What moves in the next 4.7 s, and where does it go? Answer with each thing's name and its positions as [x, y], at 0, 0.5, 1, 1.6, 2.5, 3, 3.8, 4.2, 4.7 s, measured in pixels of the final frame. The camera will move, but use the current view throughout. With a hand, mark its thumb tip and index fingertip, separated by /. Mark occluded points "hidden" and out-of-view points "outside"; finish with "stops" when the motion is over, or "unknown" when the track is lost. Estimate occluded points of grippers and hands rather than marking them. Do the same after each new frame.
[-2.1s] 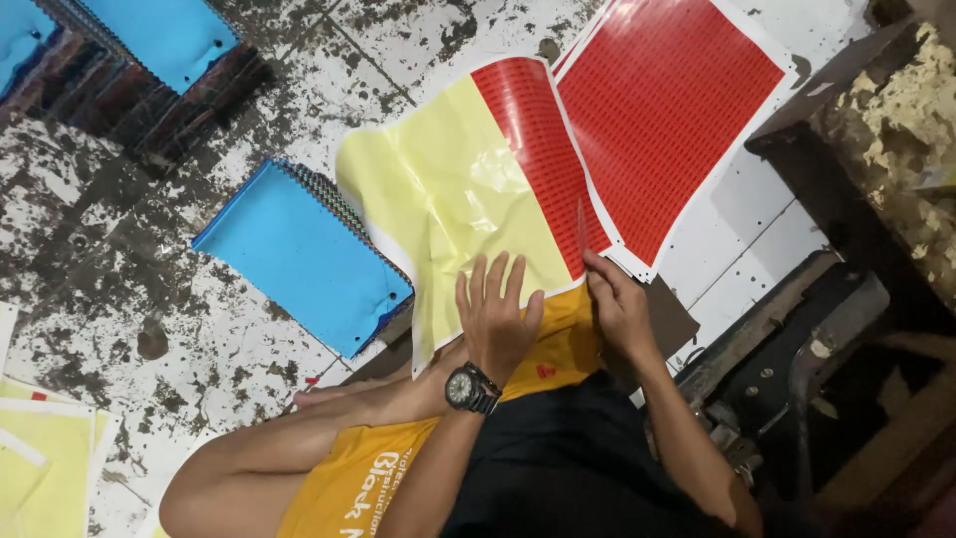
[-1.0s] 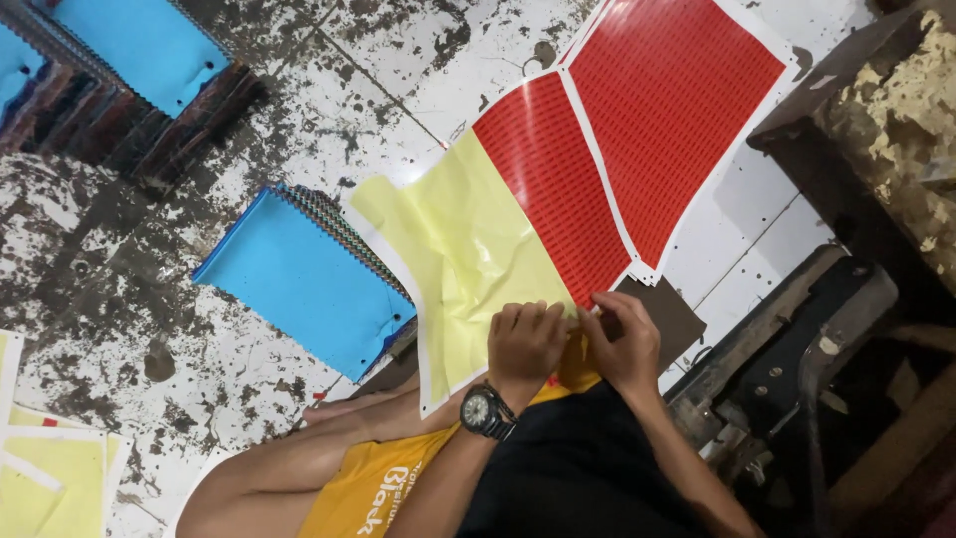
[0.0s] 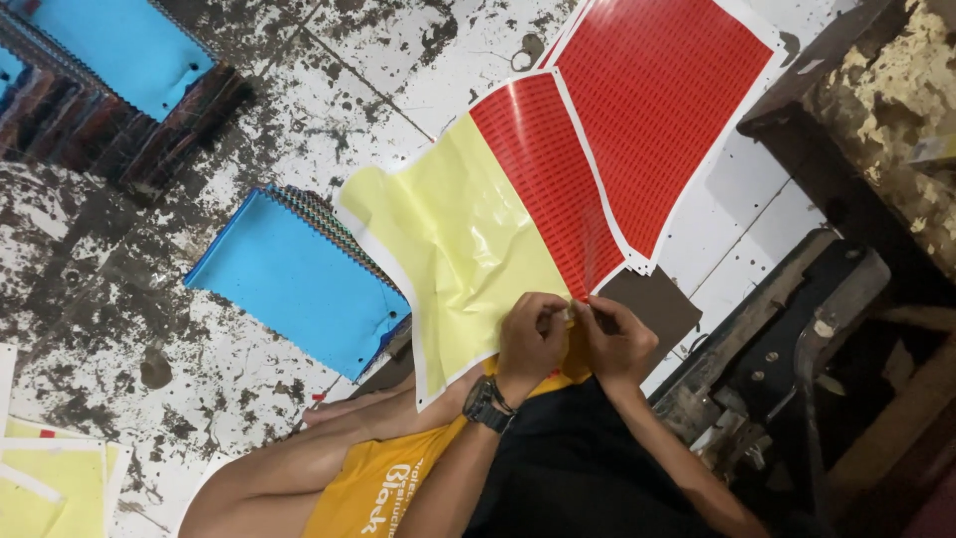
left hand: [560, 312]/[566, 308] [576, 307]/[569, 310] [563, 303]/[553, 293] [553, 299]/[544, 285] [500, 286]/[529, 276] [573, 307]/[554, 276] [555, 295]/[530, 267] [558, 306]/[542, 265] [575, 305]/[542, 264]
right hand: [579, 305]/[592, 301] [582, 309]/[594, 292] [575, 309]/[588, 304] [598, 306]/[594, 290] [536, 346]/[533, 330] [595, 324]/[575, 292] [569, 303]/[585, 289] [573, 304]/[589, 294] [586, 309]/[587, 288]

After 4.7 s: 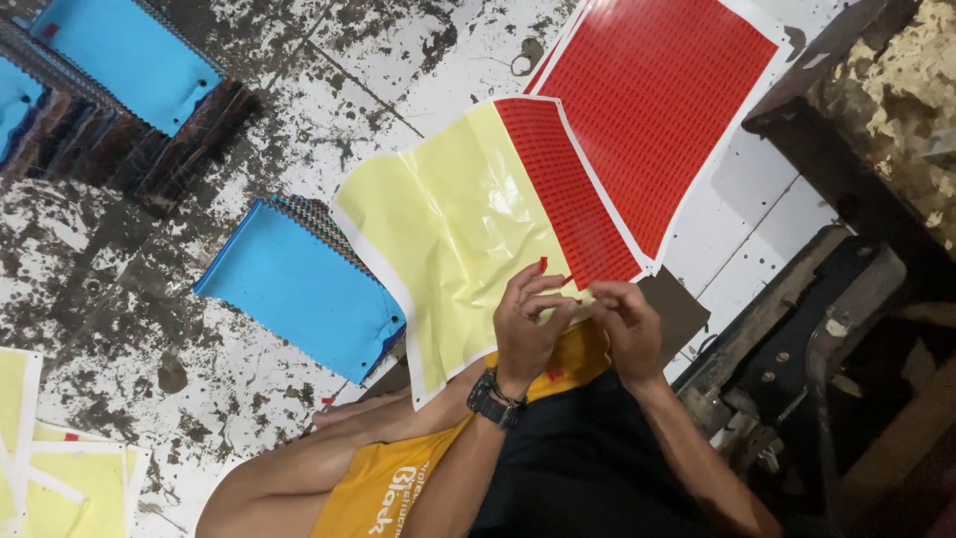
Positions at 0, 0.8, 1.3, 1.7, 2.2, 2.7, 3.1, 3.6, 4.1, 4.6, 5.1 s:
left hand: [576, 304]/[542, 263] [581, 304]/[536, 250] [566, 290]/[525, 243] [539, 266]/[516, 233] [513, 282]/[505, 232] [505, 275]/[511, 237] [504, 279]/[511, 242] [504, 278]/[513, 241] [489, 276]/[504, 238] [486, 280]/[502, 241] [495, 268]/[504, 236]
right hand: [590, 308]/[591, 286] [580, 303]/[581, 296] [575, 286]/[591, 276] [560, 304]/[568, 297] [522, 327]/[529, 322] [538, 316]/[543, 313] [573, 278]/[588, 269] [580, 275]/[588, 274] [558, 304]/[573, 291] [569, 268]/[586, 260] [523, 333]/[533, 324]

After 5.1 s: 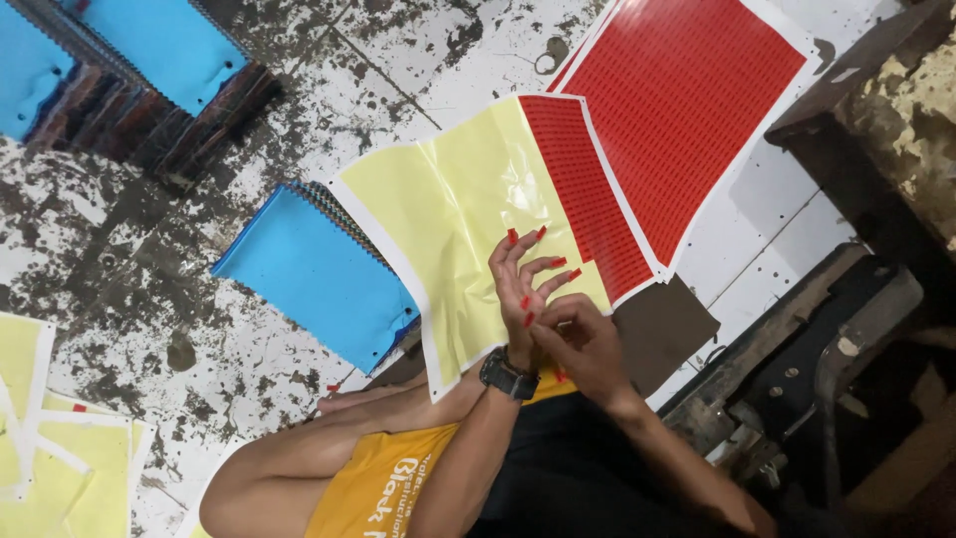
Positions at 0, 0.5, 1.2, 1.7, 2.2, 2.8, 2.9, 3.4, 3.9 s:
fabric swatch book with blue and purple pages: [317, 278] [317, 278] [317, 278] [317, 278] [327, 307] [334, 303] [336, 303] [316, 320] [326, 314]
left hand: [504, 264]/[514, 234] [363, 349]/[434, 330] [204, 450]/[217, 404] [224, 373]/[226, 344] [219, 333]/[214, 306] [212, 338]/[212, 307] [212, 334]/[211, 306] [181, 382]/[134, 343] [192, 368]/[167, 338]
right hand: [528, 330]/[538, 322] [490, 296]/[484, 284] [278, 372]/[285, 363] [231, 315]/[227, 310] [228, 301]/[215, 285] [247, 278]/[216, 273] [241, 272]/[227, 273] [238, 332]/[226, 321] [223, 312]/[227, 306]

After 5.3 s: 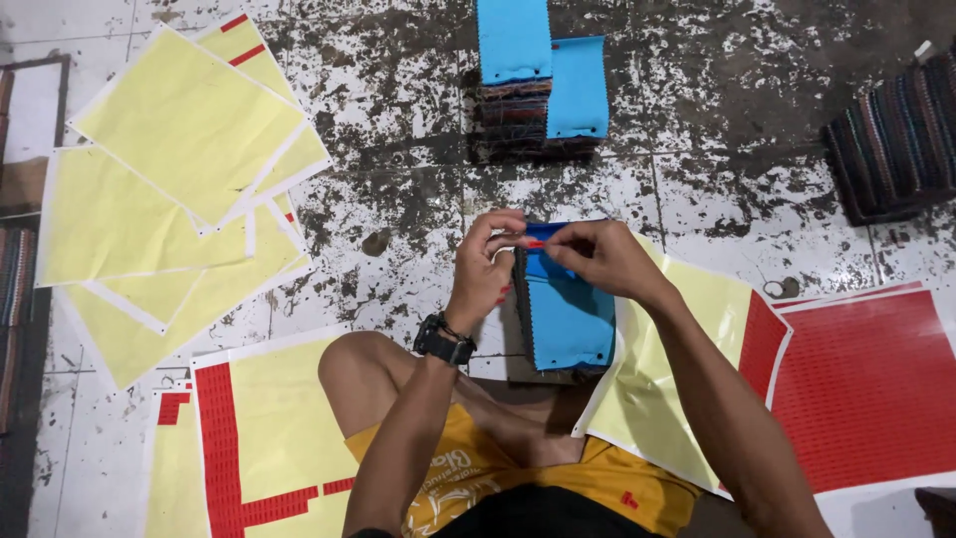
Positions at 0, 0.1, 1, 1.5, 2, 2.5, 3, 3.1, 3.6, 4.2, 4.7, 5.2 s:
left hand: [500, 254]/[519, 226] [502, 253]/[521, 226] [512, 239]/[540, 232] [492, 237]/[514, 218] [513, 239]/[522, 208] [498, 236]/[521, 216] [513, 237]/[536, 234] [516, 233]/[537, 231] [502, 244]/[523, 225] [537, 213]/[544, 208] [500, 209]/[504, 206] [514, 245]/[541, 232]
right hand: [554, 259]/[550, 252] [555, 254]/[553, 253] [560, 239]/[559, 231] [560, 225]/[562, 226] [559, 257]/[554, 252] [559, 249]/[556, 246] [557, 240]/[558, 236] [554, 242]/[556, 237] [560, 227]/[567, 231] [549, 272]/[541, 267] [558, 249]/[555, 249] [559, 237]/[559, 235]

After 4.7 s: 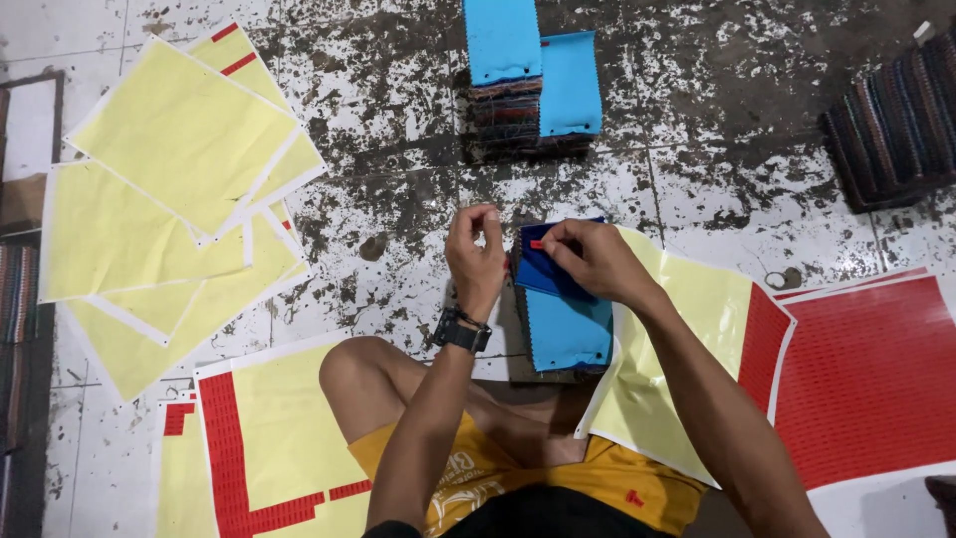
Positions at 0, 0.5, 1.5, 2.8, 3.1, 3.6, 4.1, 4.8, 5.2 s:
left hand: [491, 212]/[495, 209] [506, 247]/[533, 234] [525, 210]/[536, 203] [507, 239]/[535, 232] [495, 242]/[517, 231] [524, 218]/[537, 207] [487, 209]/[488, 201] [514, 236]/[534, 227] [503, 239]/[518, 234]
right hand: [550, 251]/[547, 251] [551, 239]/[552, 236] [546, 271]/[537, 266] [563, 236]/[562, 217] [556, 224]/[561, 229] [547, 281]/[539, 275] [550, 266]/[546, 265] [550, 237]/[554, 232] [565, 220]/[568, 224]

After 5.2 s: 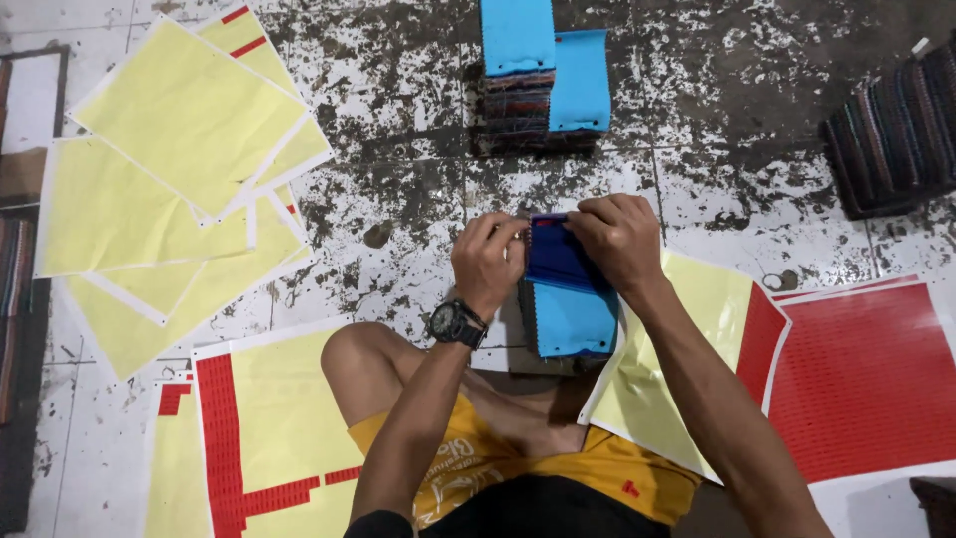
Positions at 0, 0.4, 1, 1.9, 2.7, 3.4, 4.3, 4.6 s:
yellow backing sheet partly covered with red stickers: [684, 347] [684, 347] [684, 347] [684, 347] [668, 320] [665, 323] [664, 324] [653, 323]
fabric swatch book with blue and purple pages: [571, 285] [566, 283] [567, 284] [568, 283] [601, 248] stops
left hand: [507, 231]/[522, 226] [527, 227]/[538, 231] [525, 224]/[541, 234] [544, 245]/[551, 229] [725, 407]/[736, 366] [745, 403]/[735, 395] [737, 401]/[727, 379] [727, 388]/[717, 365]
right hand: [570, 213]/[573, 217] [566, 295]/[564, 265] [574, 266]/[556, 235] [622, 367]/[632, 327] [720, 400]/[736, 404] [742, 404]/[741, 403] [740, 412]/[736, 404] [718, 392]/[731, 392]

